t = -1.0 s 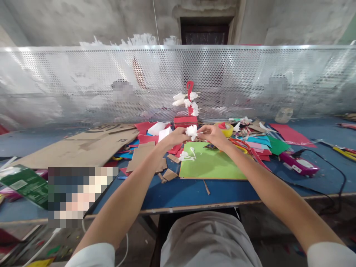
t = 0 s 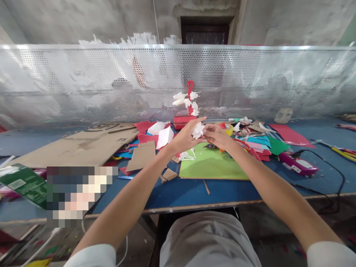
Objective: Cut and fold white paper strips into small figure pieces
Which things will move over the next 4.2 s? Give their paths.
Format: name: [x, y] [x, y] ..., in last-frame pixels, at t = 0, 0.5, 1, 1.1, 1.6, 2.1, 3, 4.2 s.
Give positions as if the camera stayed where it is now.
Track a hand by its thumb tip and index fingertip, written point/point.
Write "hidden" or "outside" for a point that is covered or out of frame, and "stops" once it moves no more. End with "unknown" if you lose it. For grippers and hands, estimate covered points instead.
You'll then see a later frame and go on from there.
white paper flower: [198, 131] [193, 130] [199, 124] [199, 124] [194, 130] [194, 129] [207, 129] [193, 129]
left hand: [205, 140]/[207, 119] [198, 133]/[198, 129] [184, 153]/[187, 152] [184, 150]/[187, 150] [193, 139]/[194, 140] [193, 136]/[195, 135] [203, 136]/[205, 125] [201, 139]/[198, 119]

